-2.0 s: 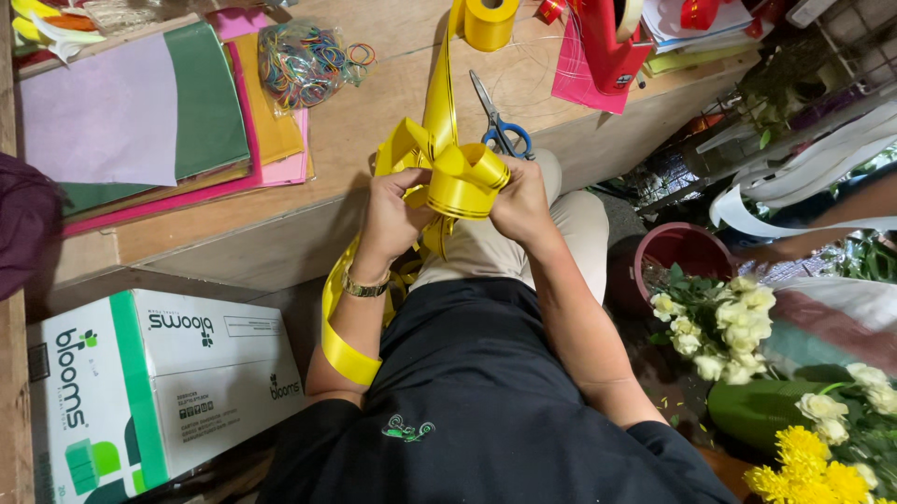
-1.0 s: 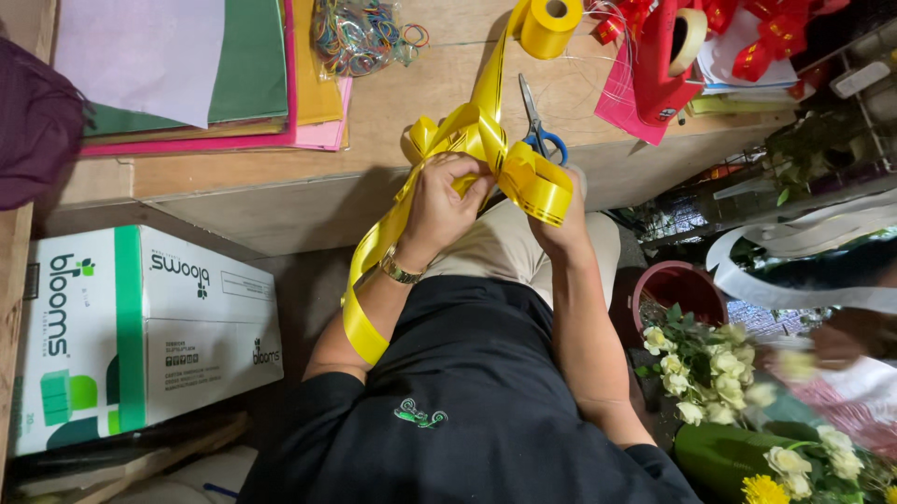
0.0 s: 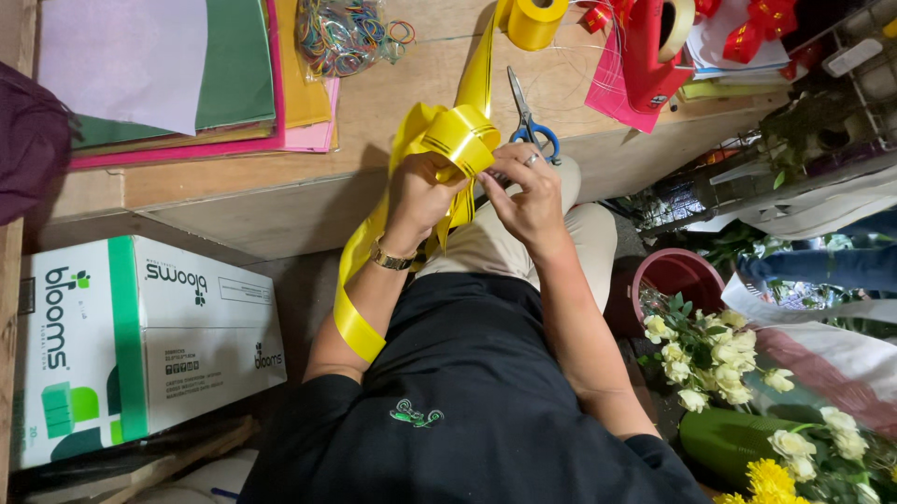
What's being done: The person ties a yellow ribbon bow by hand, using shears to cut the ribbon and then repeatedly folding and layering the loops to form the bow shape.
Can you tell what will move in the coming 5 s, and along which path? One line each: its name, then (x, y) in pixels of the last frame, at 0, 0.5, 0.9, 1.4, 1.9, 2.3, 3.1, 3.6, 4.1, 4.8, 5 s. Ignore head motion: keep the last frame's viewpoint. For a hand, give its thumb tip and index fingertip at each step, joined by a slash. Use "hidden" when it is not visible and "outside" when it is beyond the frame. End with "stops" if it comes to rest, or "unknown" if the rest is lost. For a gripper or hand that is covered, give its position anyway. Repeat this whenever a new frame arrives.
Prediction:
long yellow ribbon: (455, 144) (468, 139) (486, 166) (483, 160) (490, 150) (481, 182) (476, 136) (490, 150) (467, 219) (405, 128) (371, 100)
left hand: (473, 173)/(467, 176) (471, 171)/(470, 167) (471, 164)/(473, 178) (477, 170)/(471, 164) (480, 174)/(477, 165) (482, 192)/(479, 171) (467, 171)/(465, 161) (479, 175)/(472, 163) (480, 207)/(469, 203) (400, 132)/(392, 115) (359, 120)/(352, 108)
right hand: (480, 170)/(484, 168) (481, 171)/(487, 172) (487, 172)/(490, 169) (492, 175)/(499, 159) (488, 176)/(492, 176) (489, 186)/(488, 178) (488, 174)/(492, 168) (496, 174)/(495, 176) (490, 215)/(468, 207) (528, 144)/(530, 129) (520, 141)/(524, 118)

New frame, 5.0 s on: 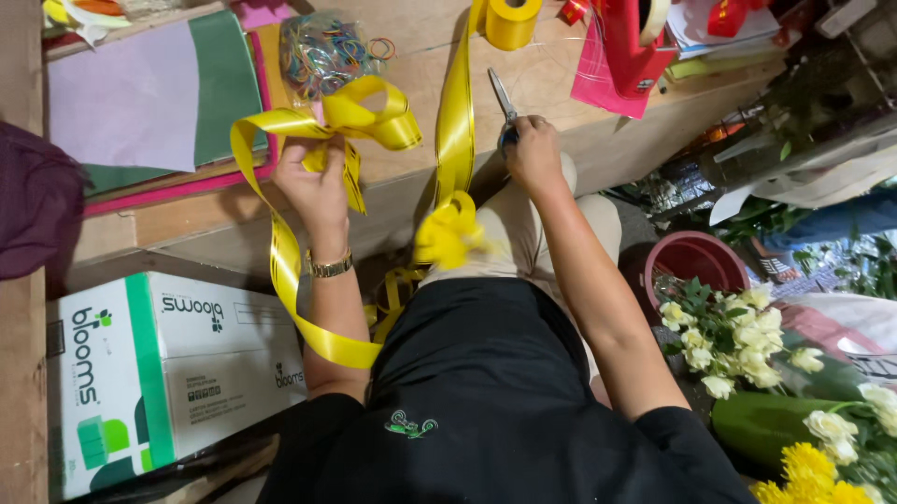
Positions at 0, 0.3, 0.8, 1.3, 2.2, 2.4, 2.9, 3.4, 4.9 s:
blue-handled scissors: (509, 118) (510, 135) (482, 146) (473, 161) (490, 191) (491, 194) (488, 195) (527, 150) (528, 118)
long yellow ribbon: (350, 123) (339, 111) (408, 72) (397, 85) (435, 128) (438, 132) (437, 135) (355, 119) (225, 152)
yellow ribbon bow: (448, 234) (448, 234) (448, 234) (448, 234) (448, 234) (448, 234) (448, 234) (448, 234) (415, 225)
yellow ribbon bow: hidden hidden hidden hidden (402, 225) (402, 231) (403, 238) (348, 187) (406, 69)
left hand: (341, 144)/(332, 133) (332, 137)/(323, 138) (403, 94)/(397, 72) (421, 100)/(412, 106) (434, 158)/(456, 101) (436, 172)/(458, 114) (439, 176)/(463, 115) (360, 121)/(342, 46) (255, 156)/(213, 132)
right hand: (509, 143)/(511, 120) (512, 153)/(522, 119) (467, 185)/(472, 153) (459, 182)/(461, 167) (498, 226)/(472, 195) (493, 233)/(476, 202) (486, 230)/(473, 203) (535, 177)/(524, 167) (478, 177)/(466, 159)

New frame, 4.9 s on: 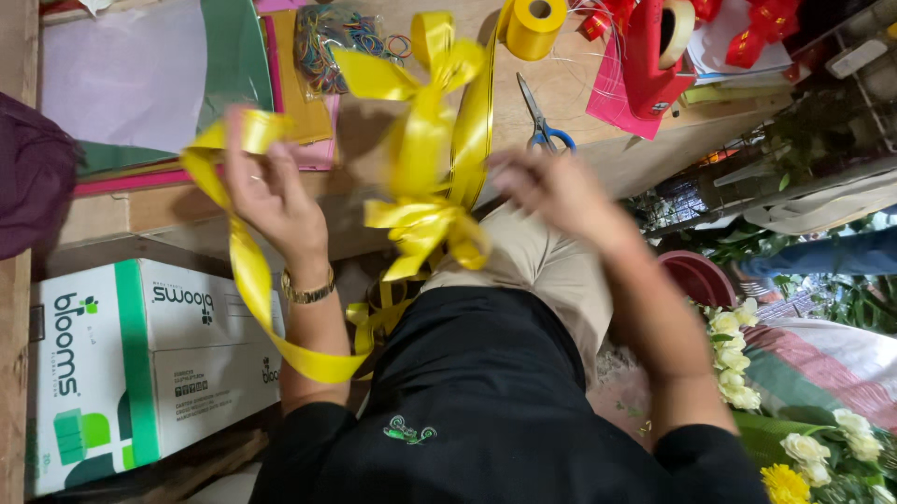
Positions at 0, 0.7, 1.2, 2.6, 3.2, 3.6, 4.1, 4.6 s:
long yellow ribbon: (238, 140) (394, 144) (369, 125) (461, 199) (522, 181) (501, 178) (591, 176) (518, 192)
left hand: (269, 146)/(227, 118) (434, 165)/(436, 141) (445, 126)/(437, 129) (473, 207)/(509, 189) (403, 239)/(434, 250) (384, 170)/(299, 89) (498, 226)/(504, 227) (499, 213)/(501, 192)
right hand: (495, 186)/(483, 166) (498, 215)/(477, 193) (420, 366)/(385, 338) (532, 194)/(506, 150) (637, 158)/(623, 161) (583, 216)/(563, 210) (642, 243)/(630, 210) (499, 198)/(513, 185)

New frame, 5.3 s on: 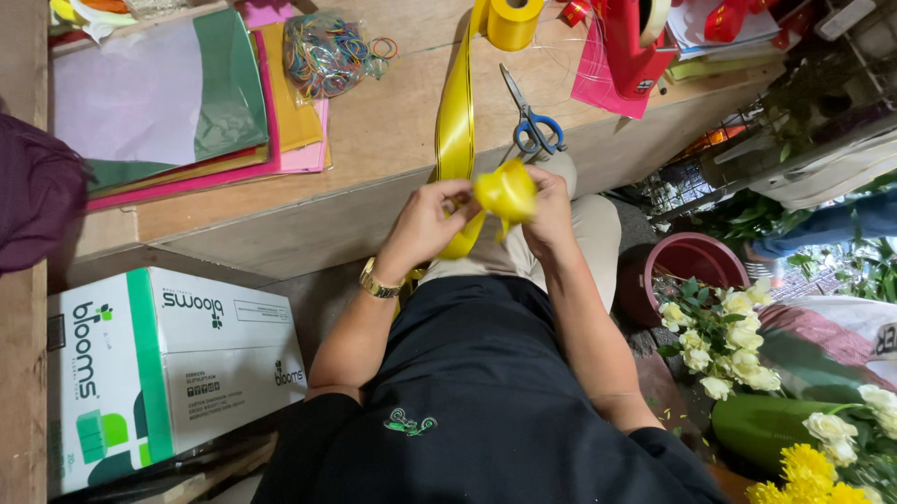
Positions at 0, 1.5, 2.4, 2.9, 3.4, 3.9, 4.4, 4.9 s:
long yellow ribbon: (502, 193) (481, 169) (479, 167) (466, 182) (472, 173) (457, 180) (432, 145) (303, 135)
left hand: (482, 207)/(481, 188) (459, 193)/(462, 182) (471, 191)/(468, 189) (472, 195)/(460, 195) (467, 194)/(468, 190) (465, 196)/(456, 194) (455, 164)/(448, 162) (301, 124)/(287, 130)
right hand: (492, 181)/(505, 179) (482, 186)/(488, 179) (476, 188)/(485, 181) (471, 191)/(478, 182) (476, 190)/(479, 182) (470, 196)/(473, 187) (466, 186)/(448, 220) (473, 230)/(465, 193)

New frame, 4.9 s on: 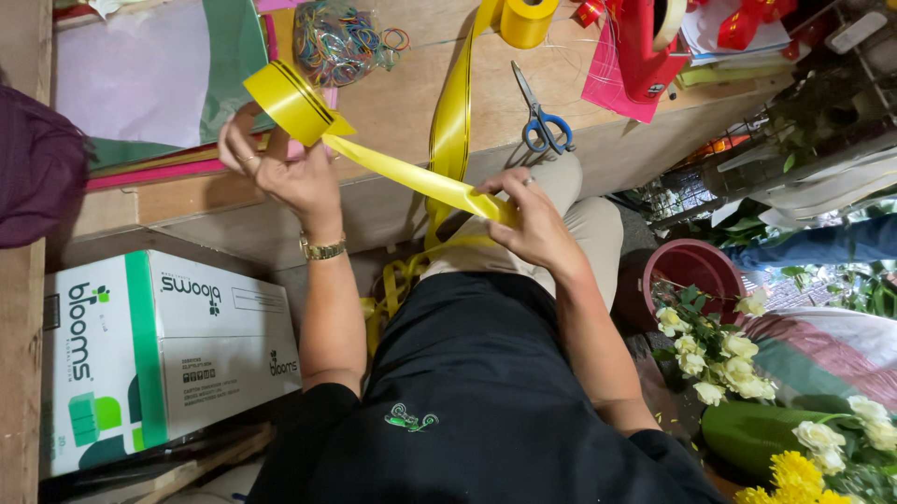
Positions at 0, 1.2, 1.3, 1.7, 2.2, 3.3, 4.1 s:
long yellow ribbon: (320, 123) (489, 195) (491, 193) (475, 174) (474, 167) (477, 166) (476, 154)
left hand: (318, 111)/(304, 117) (488, 216)/(481, 206) (489, 218)/(481, 207) (473, 197)/(469, 191) (471, 193)/(465, 188) (484, 192)/(475, 184) (475, 189)/(473, 187)
right hand: (484, 226)/(478, 189) (474, 206)/(485, 188) (475, 206)/(486, 192) (495, 192)/(512, 164) (481, 189)/(485, 180) (483, 192)/(488, 186) (469, 194)/(501, 147)

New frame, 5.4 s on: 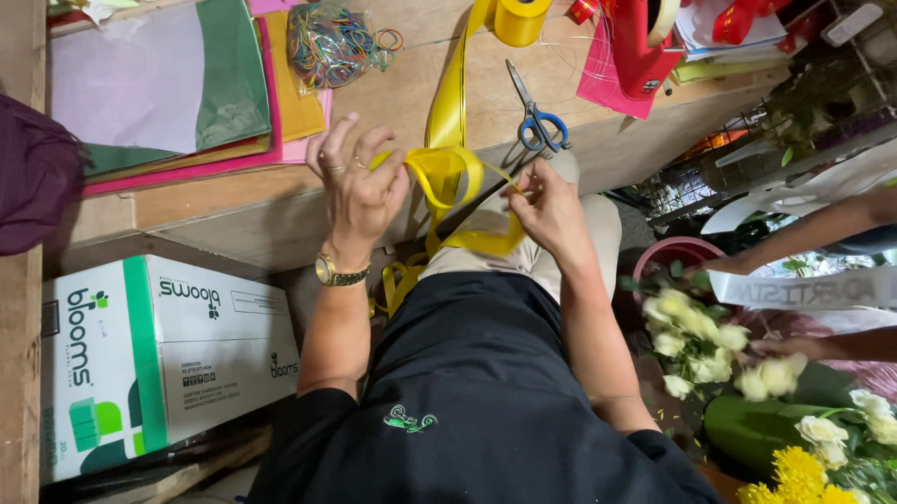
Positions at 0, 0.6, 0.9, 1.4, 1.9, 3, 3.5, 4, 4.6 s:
long yellow ribbon: (446, 175) (435, 153) (475, 156) (480, 157) (477, 148) (481, 154) (479, 161) (469, 162) (393, 121)
left hand: (398, 160)/(404, 160) (408, 163)/(367, 124) (470, 186)/(460, 183) (481, 193)/(474, 185) (478, 190)/(470, 187) (480, 187)/(476, 185) (478, 201)/(477, 190) (475, 197)/(472, 168) (418, 132)/(413, 142)
right hand: (506, 198)/(514, 191) (470, 209)/(478, 192) (478, 187)/(487, 180) (491, 177)/(503, 167) (501, 171)/(506, 165) (487, 186)/(490, 180) (486, 195)/(489, 185) (477, 199)/(477, 183) (454, 218)/(428, 212)

